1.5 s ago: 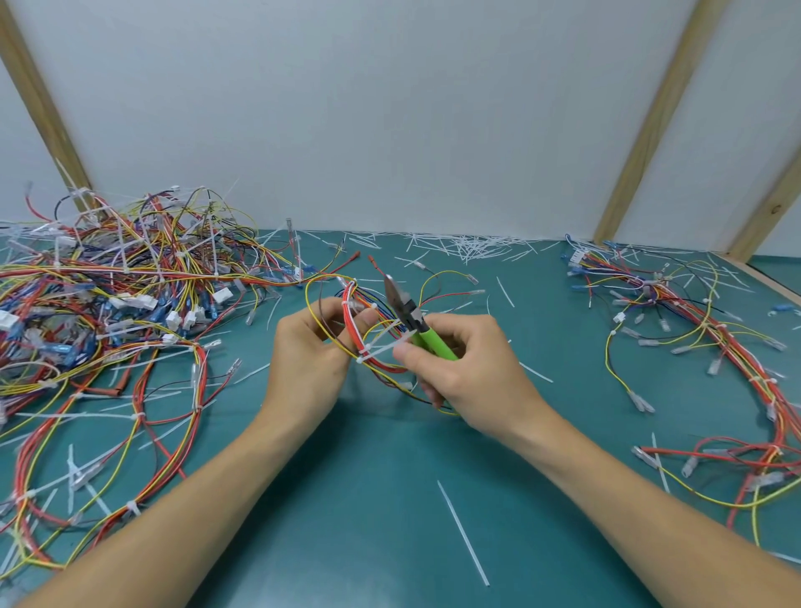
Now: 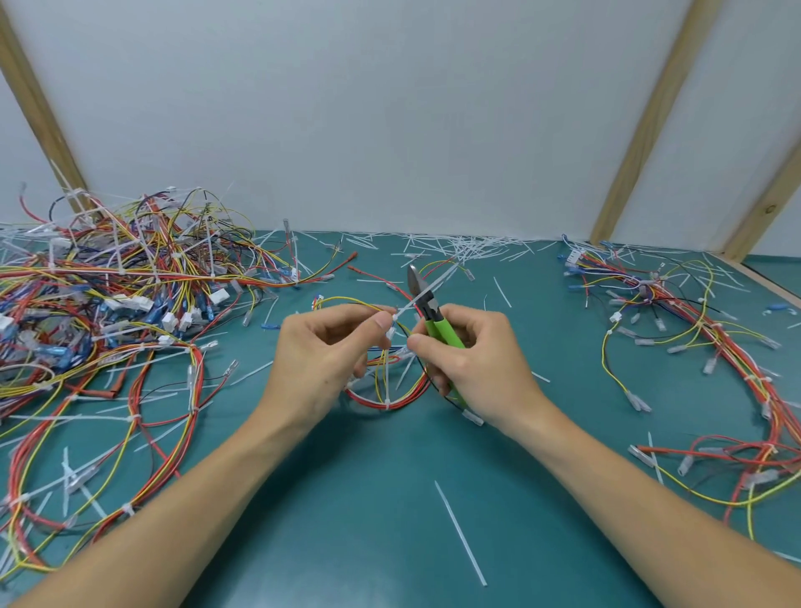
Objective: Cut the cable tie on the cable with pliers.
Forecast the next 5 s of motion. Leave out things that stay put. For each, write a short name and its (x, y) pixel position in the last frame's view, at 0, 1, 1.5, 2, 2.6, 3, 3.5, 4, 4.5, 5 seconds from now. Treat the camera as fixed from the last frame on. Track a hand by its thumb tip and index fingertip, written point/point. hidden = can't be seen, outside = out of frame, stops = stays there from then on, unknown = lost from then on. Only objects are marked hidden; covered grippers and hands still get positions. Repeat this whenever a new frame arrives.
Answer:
green-handled cutting pliers: (436, 321) (413, 313) (422, 332) (413, 328) (406, 328) (413, 337) (405, 329) stops
left hand: (388, 314)/(395, 324) (369, 308)/(369, 319) (372, 305)/(371, 315) (369, 305)/(369, 315) (378, 313)/(377, 326) (378, 321)/(378, 332) (382, 317)/(381, 328) stops
right hand: (411, 339)/(421, 348) (413, 320)/(423, 352) (409, 323)/(411, 355) (404, 327)/(413, 359) (405, 334)/(411, 362) (403, 337)/(427, 367) (408, 328)/(445, 367) stops

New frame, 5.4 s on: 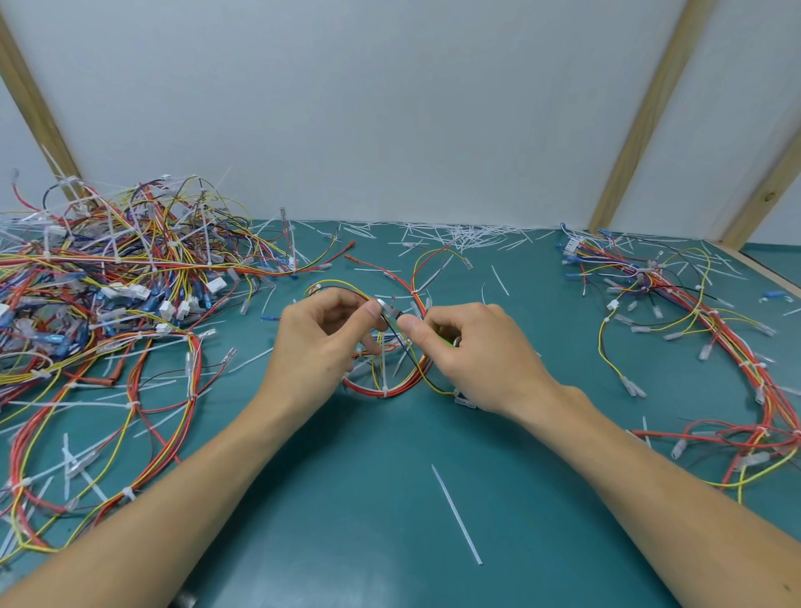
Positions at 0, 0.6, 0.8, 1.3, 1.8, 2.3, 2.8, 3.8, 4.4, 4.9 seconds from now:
green-handled cutting pliers: (402, 316) (411, 341) (401, 353) (405, 345) (440, 308) (468, 297) (465, 306) (439, 311) (451, 298) (430, 311)
red and yellow wire harness: (384, 352) (373, 352) (371, 356) (365, 345) (381, 315) (392, 312) (399, 329) (390, 331) (371, 323) (370, 313)
left hand: (377, 304)/(377, 317) (305, 292)/(341, 300) (299, 288)/(344, 300) (283, 282)/(297, 305) (361, 320)/(370, 331) (260, 266)/(277, 275) (369, 314)/(378, 349) (385, 322)/(373, 357) (382, 319)/(379, 327) (369, 313)/(379, 301)
right hand: (404, 314)/(446, 355) (389, 347)/(415, 368) (381, 365)/(393, 381) (397, 356)/(407, 370) (426, 315)/(434, 332) (451, 301)/(475, 321) (457, 315)/(472, 327) (431, 321)/(441, 327) (435, 301)/(448, 300) (412, 326)/(404, 329)

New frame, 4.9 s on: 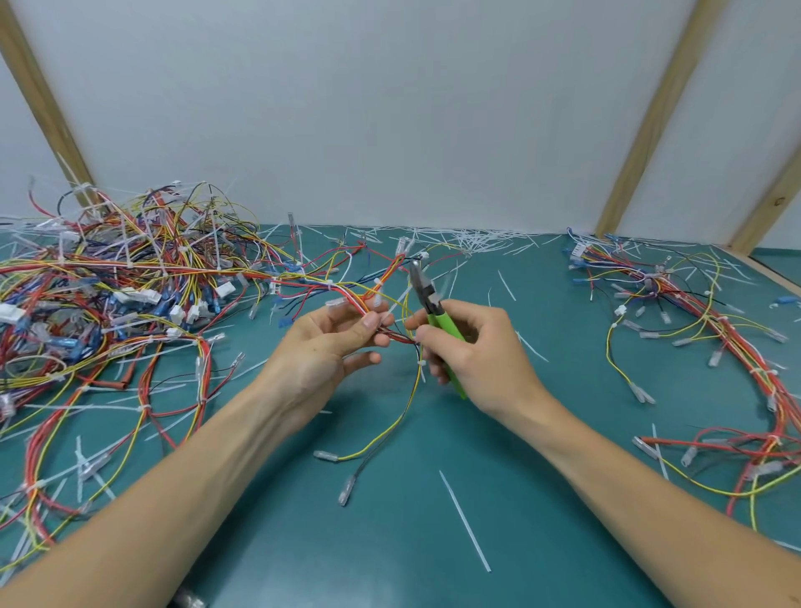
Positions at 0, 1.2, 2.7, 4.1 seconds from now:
green-handled cutting pliers: (438, 317) (432, 326) (429, 333) (430, 340)
red and yellow wire harness: (378, 318) (363, 303) (370, 306) (374, 309)
left hand: (378, 318)/(387, 306) (372, 305)/(368, 300) (377, 313)/(366, 310) (380, 318)/(369, 315)
right hand: (420, 331)/(412, 335) (413, 328)/(446, 332) (413, 332)/(445, 346) (412, 334)/(449, 355)

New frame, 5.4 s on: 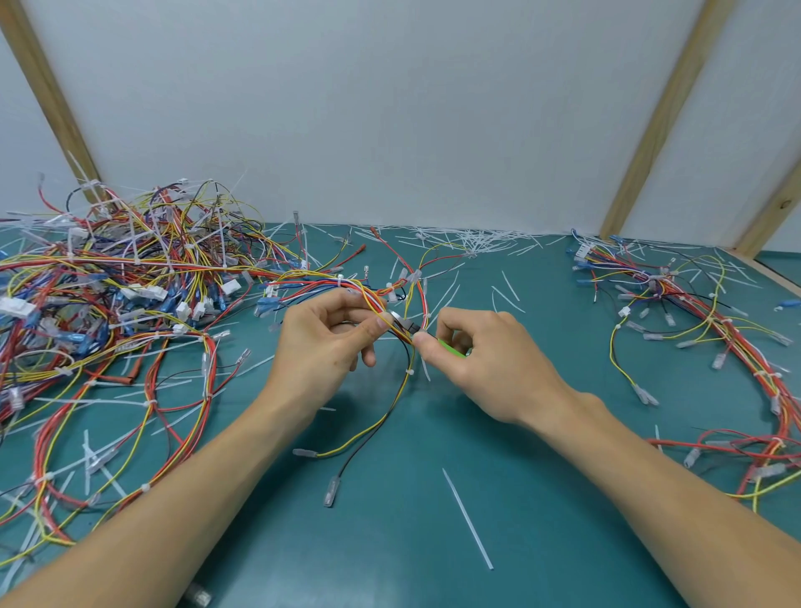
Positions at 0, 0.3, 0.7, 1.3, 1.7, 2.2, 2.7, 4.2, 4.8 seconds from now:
green-handled cutting pliers: (433, 338) (436, 299) (449, 318) (445, 319) (445, 321) (440, 336) (438, 337) stops
red and yellow wire harness: (379, 307) (372, 303) (384, 313) (383, 324) (378, 303) (370, 312) stops
left hand: (385, 318)/(373, 313) (368, 302)/(368, 295) (377, 308)/(378, 307) (418, 340)/(406, 341) (373, 290)/(376, 309) (371, 315)/(374, 317) (376, 319)/(383, 321) stops
right hand: (417, 335)/(454, 357) (437, 305)/(462, 337) (422, 332)/(420, 334) (418, 331)/(421, 341) (419, 321)/(445, 329) (413, 350)/(454, 339) (413, 351)/(454, 339) (416, 330)/(455, 350) (416, 329)/(457, 352)

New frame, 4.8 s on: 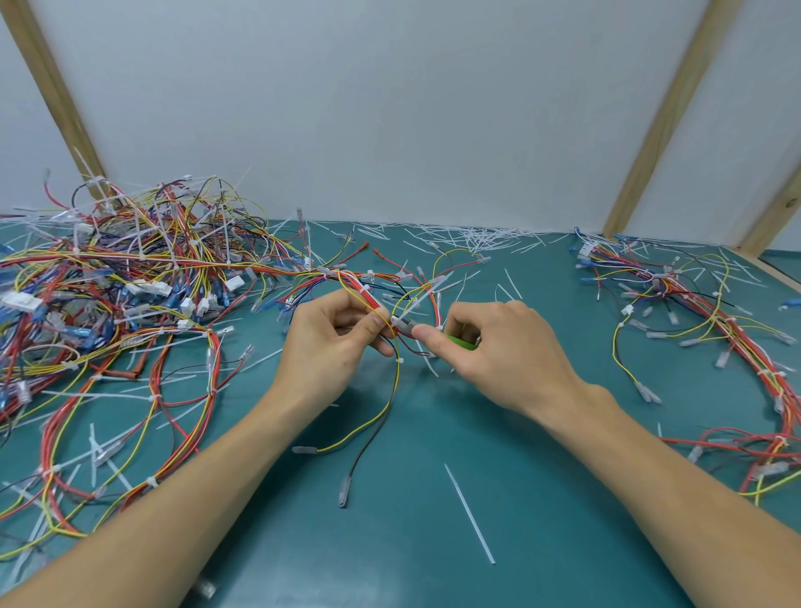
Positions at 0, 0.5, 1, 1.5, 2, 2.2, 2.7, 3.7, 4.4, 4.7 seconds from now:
green-handled cutting pliers: (436, 333) (436, 333) (421, 312) (464, 312) (464, 309) (474, 303) (449, 320) (439, 340) stops
left hand: (384, 312)/(383, 321) (382, 310)/(382, 320) (376, 305)/(377, 314) (359, 293)/(365, 296) (333, 287)/(329, 288) (312, 266)/(294, 241) (395, 303)/(402, 329) (373, 304)/(376, 325) (375, 301)/(379, 325) (374, 298)/(379, 324)
right hand: (419, 326)/(460, 349) (420, 326)/(458, 349) (424, 310)/(456, 347) (442, 324)/(440, 325) (441, 318)/(449, 335) (446, 306)/(452, 325) (415, 321)/(422, 337) (413, 345)/(458, 343) (413, 342)/(450, 340) (409, 342)/(465, 352)

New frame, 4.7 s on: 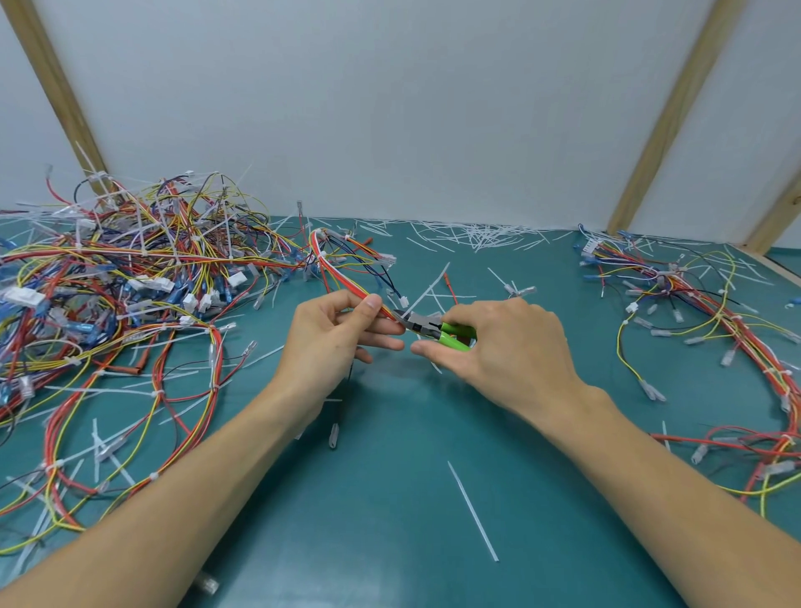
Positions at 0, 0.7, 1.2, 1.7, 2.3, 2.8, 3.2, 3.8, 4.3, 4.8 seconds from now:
green-handled cutting pliers: (441, 333) (438, 336) (437, 338) (454, 315) (518, 289) (475, 295) (441, 322) (467, 309) (454, 306) (455, 324)
red and yellow wire harness: (370, 301) (370, 301) (371, 301) (371, 303) (365, 305) (350, 310) (355, 314) (372, 294) (363, 300) (346, 298)
left hand: (377, 294)/(382, 320) (378, 295)/(380, 321) (377, 296)/(382, 322) (369, 291)/(379, 315) (319, 269)/(338, 280) (303, 266)/(319, 278) (307, 263)/(324, 279) (409, 312)/(408, 329) (397, 311)/(401, 324) (377, 305)/(382, 316)
right hand: (412, 339)/(469, 349) (411, 346)/(477, 356) (411, 343)/(469, 358) (430, 313)/(470, 341) (489, 276)/(487, 294) (443, 294)/(460, 281) (419, 332)/(428, 342) (438, 313)/(443, 330) (425, 305)/(442, 316) (431, 336)/(467, 324)

